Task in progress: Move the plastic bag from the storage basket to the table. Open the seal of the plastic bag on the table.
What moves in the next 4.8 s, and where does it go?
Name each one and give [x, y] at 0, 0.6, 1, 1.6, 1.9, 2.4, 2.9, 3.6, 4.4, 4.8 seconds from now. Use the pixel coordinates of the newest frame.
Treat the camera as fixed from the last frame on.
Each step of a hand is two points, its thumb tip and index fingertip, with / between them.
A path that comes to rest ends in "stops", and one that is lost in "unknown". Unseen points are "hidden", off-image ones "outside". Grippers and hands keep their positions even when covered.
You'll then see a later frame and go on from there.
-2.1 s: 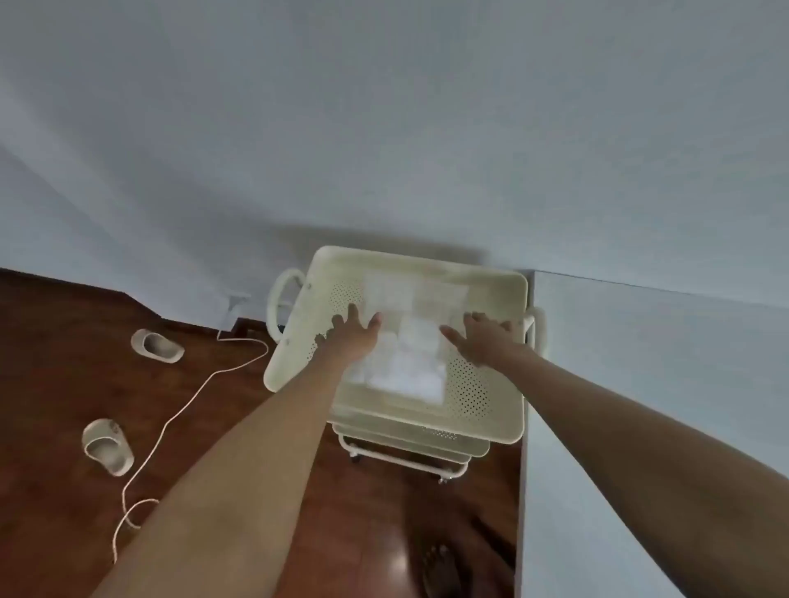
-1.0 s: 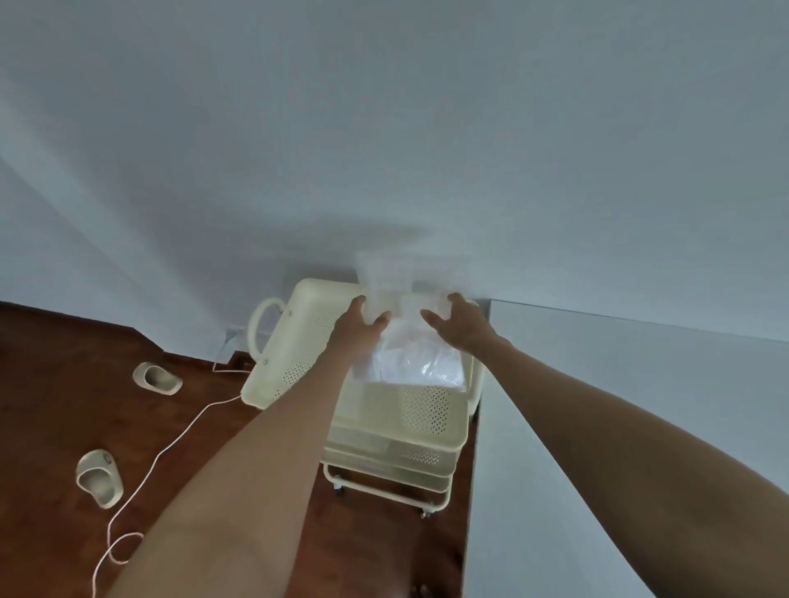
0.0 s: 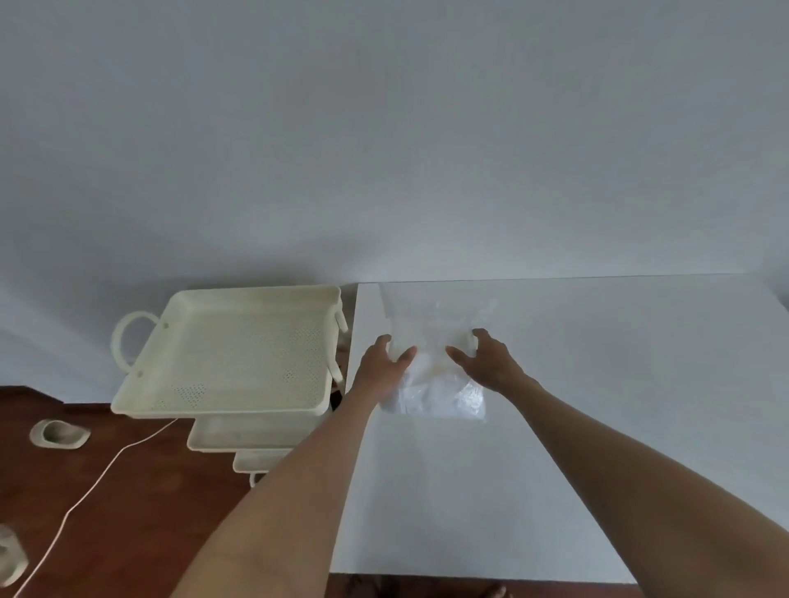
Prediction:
clear zip bag with white contents: [435, 358] [453, 387] [445, 390] [438, 385] [436, 380] [420, 388] [412, 388] [413, 379] [439, 383] [445, 383]
left hand: [415, 346]/[389, 337] [443, 386]/[412, 373] [399, 353]/[402, 365] [399, 337]/[418, 383] [412, 323]/[421, 371] [429, 316]/[427, 338] [428, 325]/[422, 329] [417, 309]/[410, 311] [414, 320]/[413, 313] [423, 321]/[435, 312]
right hand: [447, 347]/[475, 331] [465, 366]/[483, 368] [490, 332]/[478, 360] [469, 308]/[458, 337] [475, 295]/[447, 330] [444, 310]/[432, 329] [436, 327]/[430, 328] [436, 318]/[438, 326] [437, 319]/[445, 321] [437, 314]/[452, 314]

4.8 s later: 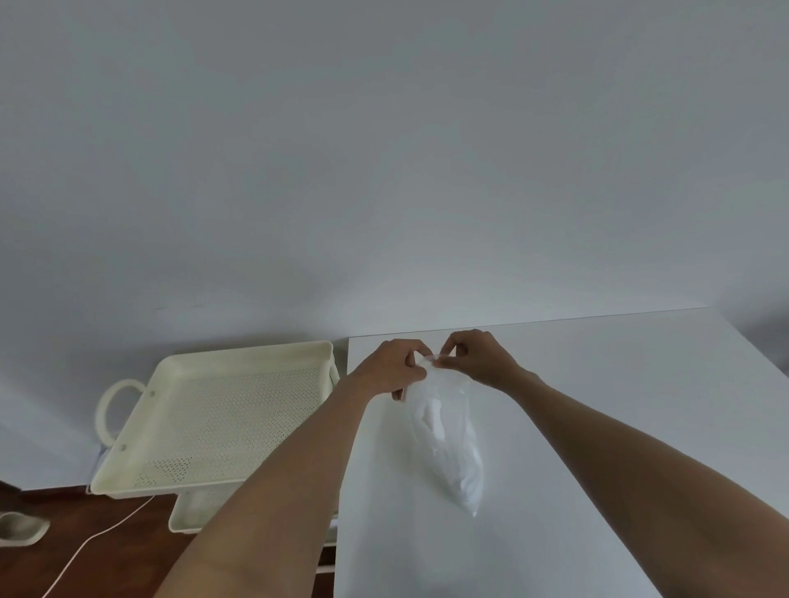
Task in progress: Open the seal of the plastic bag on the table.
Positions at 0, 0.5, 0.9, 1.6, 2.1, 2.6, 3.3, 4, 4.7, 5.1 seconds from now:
clear zip bag with white contents: [445, 432] [444, 435] [446, 430] [457, 413] [452, 408] [447, 406] [448, 409] [446, 408] [449, 419] [444, 420]
left hand: [418, 371]/[429, 361] [437, 370]/[428, 370] [425, 363]/[422, 359] [429, 371]/[434, 359] [429, 364]/[434, 358] [425, 358]/[427, 360] [434, 364]/[433, 369] [433, 359]/[444, 360] [449, 359]/[438, 367] [452, 366]/[450, 360]
right hand: [432, 363]/[445, 362] [446, 374]/[453, 368] [441, 381]/[456, 378] [452, 377]/[471, 379] [457, 381]/[460, 382] [464, 380]/[468, 387] [468, 385]/[473, 387] [463, 375]/[468, 383] [462, 368]/[476, 375] [460, 385]/[473, 388]

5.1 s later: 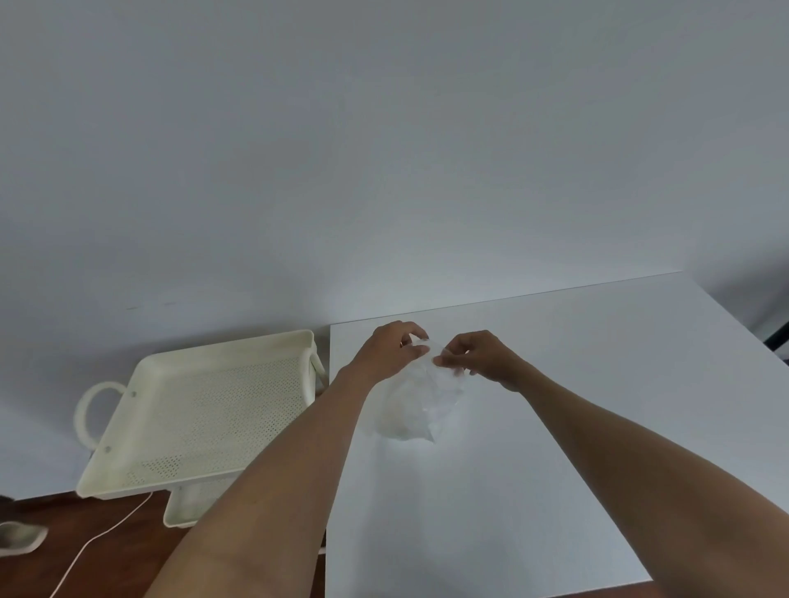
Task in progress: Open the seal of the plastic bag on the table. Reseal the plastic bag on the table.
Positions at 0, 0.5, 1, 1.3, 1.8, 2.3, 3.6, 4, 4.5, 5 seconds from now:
clear zip bag with white contents: [422, 398] [421, 406] [437, 402] [437, 399] [433, 399] [429, 395] [423, 387] [425, 353] [421, 356] [430, 385]
left hand: [426, 345]/[425, 340] [404, 330]/[399, 336] [413, 335]/[407, 343] [420, 337]/[413, 338] [417, 336]/[414, 339] [404, 333]/[399, 340] [380, 362]/[369, 350] [358, 317]/[360, 325] [355, 317]/[352, 315] [359, 358]/[357, 351]
right hand: [434, 363]/[448, 365] [431, 355]/[444, 366] [430, 337]/[437, 343] [432, 338]/[437, 338] [438, 337]/[445, 338] [441, 339]/[446, 336] [478, 355]/[476, 338] [479, 327]/[483, 317] [477, 307]/[481, 299] [482, 347]/[476, 342]

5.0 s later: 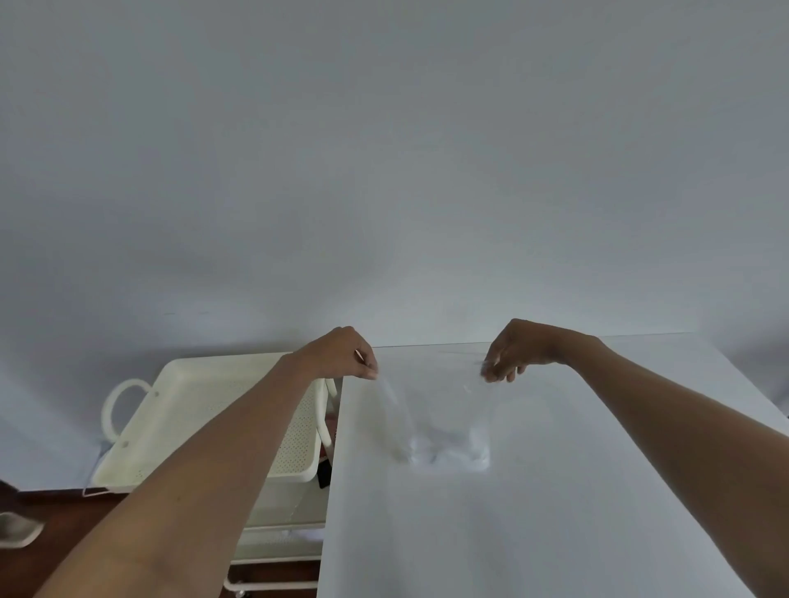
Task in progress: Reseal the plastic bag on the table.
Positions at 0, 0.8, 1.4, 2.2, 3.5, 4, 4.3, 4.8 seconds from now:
left hand: [374, 379]/[373, 372] [378, 356]/[376, 355] [380, 353]/[377, 357] [382, 355]/[382, 361] [395, 354]/[391, 361] [404, 357]/[398, 363] [407, 358]/[400, 364] [415, 360]/[410, 364]
right hand: [492, 381]/[486, 376] [494, 357]/[496, 359] [498, 355]/[502, 355] [499, 351]/[501, 354] [494, 356]/[490, 354] [491, 357]/[489, 356] [488, 364]/[484, 361] [479, 365]/[476, 358]

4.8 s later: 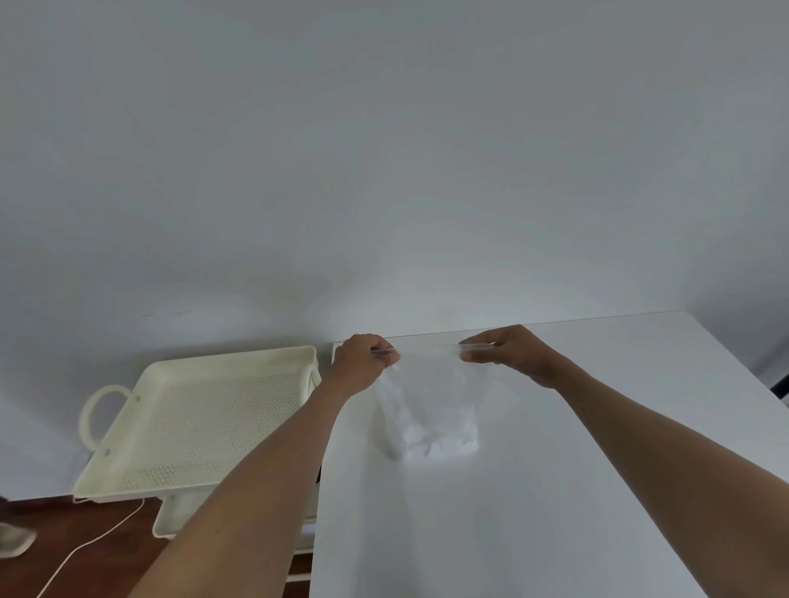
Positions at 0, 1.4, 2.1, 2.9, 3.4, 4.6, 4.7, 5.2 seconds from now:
left hand: [398, 354]/[394, 358] [418, 353]/[410, 359] [421, 357]/[415, 363] [404, 352]/[401, 356] [408, 352]/[401, 359] [402, 351]/[396, 356] [402, 350]/[396, 355] [392, 349]/[388, 353]
right hand: [463, 356]/[460, 349] [451, 358]/[451, 358] [439, 358]/[440, 361] [431, 358]/[436, 362] [425, 358]/[431, 361] [430, 355]/[435, 355] [435, 355]/[438, 353] [441, 350]/[443, 352]

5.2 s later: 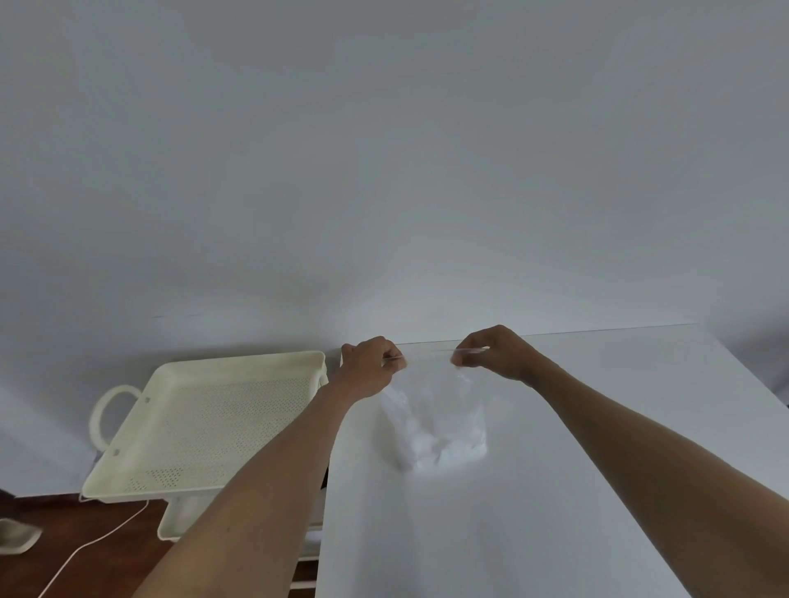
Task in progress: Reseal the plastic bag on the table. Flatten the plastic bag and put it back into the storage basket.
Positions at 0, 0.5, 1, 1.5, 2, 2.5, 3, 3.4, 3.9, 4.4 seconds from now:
clear zip bag with white contents: [435, 412] [434, 410] [439, 406] [437, 409] [440, 414] [448, 440] [455, 503] stops
left hand: [404, 357]/[399, 360] [404, 360]/[395, 363] [390, 366]/[383, 366] [384, 365]/[380, 358] [415, 413]/[401, 405] [430, 420]/[420, 438] [431, 465]/[397, 458] [440, 448]/[421, 422] [439, 463]/[424, 433] [437, 464]/[421, 437]
right hand: [453, 359]/[455, 361] [465, 356]/[469, 359] [488, 358]/[489, 357] [499, 365]/[493, 363] [461, 422]/[458, 392] [464, 428]/[473, 443] [468, 453]/[480, 464] [454, 451]/[463, 422] [453, 461]/[458, 438] [452, 464]/[458, 434]

